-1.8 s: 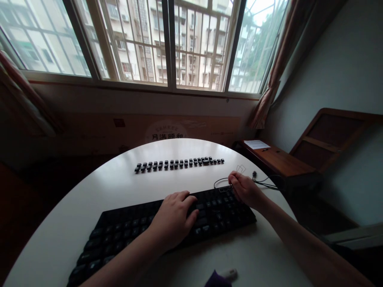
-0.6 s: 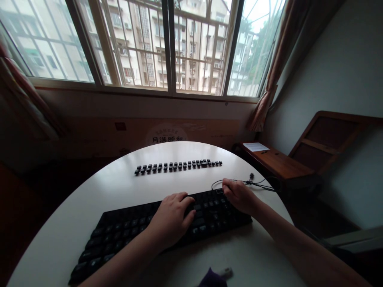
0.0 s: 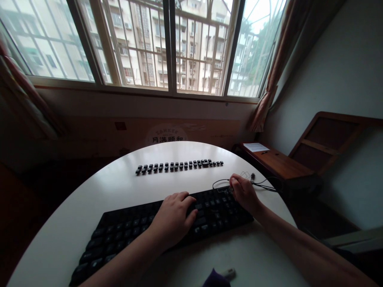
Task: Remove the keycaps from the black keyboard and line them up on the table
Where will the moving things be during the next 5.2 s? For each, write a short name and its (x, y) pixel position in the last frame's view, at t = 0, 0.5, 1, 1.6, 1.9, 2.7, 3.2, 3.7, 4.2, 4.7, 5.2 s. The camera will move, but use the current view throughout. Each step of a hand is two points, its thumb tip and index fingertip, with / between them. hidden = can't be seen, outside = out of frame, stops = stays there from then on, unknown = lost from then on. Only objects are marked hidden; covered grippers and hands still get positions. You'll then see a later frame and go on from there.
wire keycap puller: (237, 183) (237, 184) (234, 195) (218, 217) (217, 213) (223, 216) (237, 179) (237, 162) (237, 150) (237, 140) (241, 175)
black keycap: hidden hidden (217, 190) (198, 204) (197, 199) (203, 211) (220, 175) (224, 162) stops
left hand: (196, 210)/(197, 202) (195, 210)/(196, 203) (195, 211)/(196, 203) (198, 210)/(202, 203) (197, 207)/(199, 205) (206, 217)/(209, 218) (199, 210)/(202, 199) (195, 214)/(199, 198) (194, 214)/(199, 197) (194, 213)/(199, 198) (197, 213)/(199, 201)
right hand: (232, 179)/(233, 188) (234, 178)/(234, 188) (228, 194)/(229, 200) (220, 226)/(213, 228) (218, 222)/(215, 223) (212, 217)/(206, 209) (222, 177)/(220, 173) (225, 162)/(225, 161) (226, 164)/(225, 161) (233, 139)/(230, 143) (238, 172)/(234, 173)

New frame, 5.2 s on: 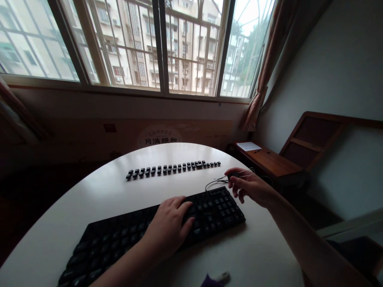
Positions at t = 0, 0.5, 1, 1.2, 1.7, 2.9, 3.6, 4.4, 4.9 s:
wire keycap puller: (234, 177) (236, 183) (234, 182) (233, 181) (231, 183) (237, 186) (224, 214) (216, 228) (224, 214)
black keycap: hidden hidden hidden hidden hidden hidden (205, 203) (195, 216) (194, 217)
left hand: (192, 218)/(193, 205) (192, 218)/(193, 205) (192, 218)/(193, 205) (193, 218)/(194, 205) (192, 218)/(194, 205) (193, 218)/(194, 205) (196, 218)/(196, 203) (194, 220)/(193, 221) (194, 223)/(196, 221)
right hand: (231, 175)/(227, 175) (233, 178)/(231, 184) unknown

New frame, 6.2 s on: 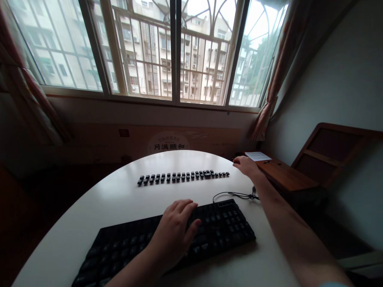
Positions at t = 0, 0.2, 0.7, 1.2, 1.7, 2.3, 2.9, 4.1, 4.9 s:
wire keycap puller: hidden hidden hidden hidden hidden (251, 183) (249, 194) (243, 200) (249, 197)
left hand: (197, 221)/(200, 208) (197, 228)/(200, 211) stops
right hand: (234, 164)/(233, 162) (234, 172)/(233, 171) (233, 175)/(230, 172) (233, 175)/(229, 172) (232, 165)/(229, 161) (252, 175)/(243, 179) (245, 190)/(242, 194) (240, 198)/(238, 202) (245, 195)/(242, 197)

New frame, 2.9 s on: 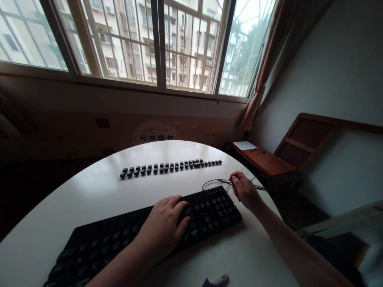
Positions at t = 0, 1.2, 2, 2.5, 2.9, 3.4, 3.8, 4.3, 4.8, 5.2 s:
wire keycap puller: (236, 181) (231, 187) (236, 184) (236, 184) (235, 185) (236, 185) (237, 187) (238, 190) (214, 227) (205, 216)
black keycap: hidden hidden hidden hidden hidden hidden hidden (227, 195) (188, 209) (183, 203)
left hand: (187, 217)/(189, 205) (187, 217)/(189, 205) (187, 218)/(189, 205) (188, 218)/(188, 206) (188, 219)/(188, 206) (188, 219)/(189, 206) (188, 219)/(189, 206) (188, 220)/(189, 207) (193, 221)/(196, 200) (185, 211)/(192, 205)
right hand: (233, 177)/(230, 182) (228, 185)/(226, 189) (233, 182)/(230, 184) (233, 183)/(230, 185) (232, 184)/(229, 185) (233, 184)/(230, 186) (233, 184)/(231, 185) (233, 186)/(231, 189) (211, 228)/(207, 232) (201, 221)/(197, 224)

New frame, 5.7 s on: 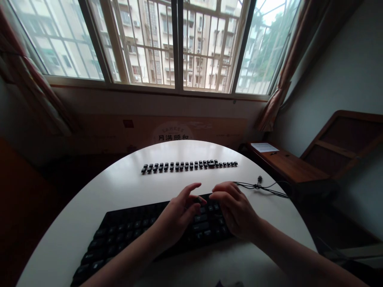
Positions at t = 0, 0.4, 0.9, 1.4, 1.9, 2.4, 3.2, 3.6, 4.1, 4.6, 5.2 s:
wire keycap puller: (224, 210) (223, 223) (244, 171) hidden hidden hidden hidden (264, 126) (267, 181) (281, 199) (226, 169)
black keycap: (197, 200) (198, 209) (233, 166) (241, 162) (240, 161) (240, 162) stops
left hand: (198, 206)/(202, 186) (203, 214)/(206, 187) (200, 211)/(202, 191) (199, 214)/(199, 191) (198, 214)/(199, 191) (199, 214)/(199, 192) (200, 215)/(201, 199) (219, 223)/(218, 204) (156, 188)/(156, 187) (149, 192)/(148, 195) (157, 195)/(157, 199)
right hand: (222, 205)/(211, 203) (210, 216)/(196, 207) (232, 170)/(230, 165) (239, 161)/(239, 159) (239, 163)/(239, 161) unknown

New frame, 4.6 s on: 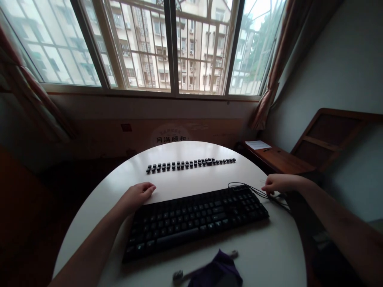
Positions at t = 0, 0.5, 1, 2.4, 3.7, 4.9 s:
wire keycap puller: (269, 187) (220, 161) (154, 202) (150, 211) (165, 190) (166, 190)
black keycap: hidden hidden hidden hidden (154, 197) (148, 178)
left hand: (156, 188)/(155, 191) (164, 190)/(163, 194) (159, 188)/(154, 194) (148, 213)/(145, 209) (153, 198)/(154, 196) (146, 179)/(146, 177)
right hand: (261, 189)/(271, 195) (216, 146)/(208, 165) (142, 195)/(148, 202) (145, 220)/(146, 219) (158, 190)/(160, 192) (158, 189)/(160, 194)

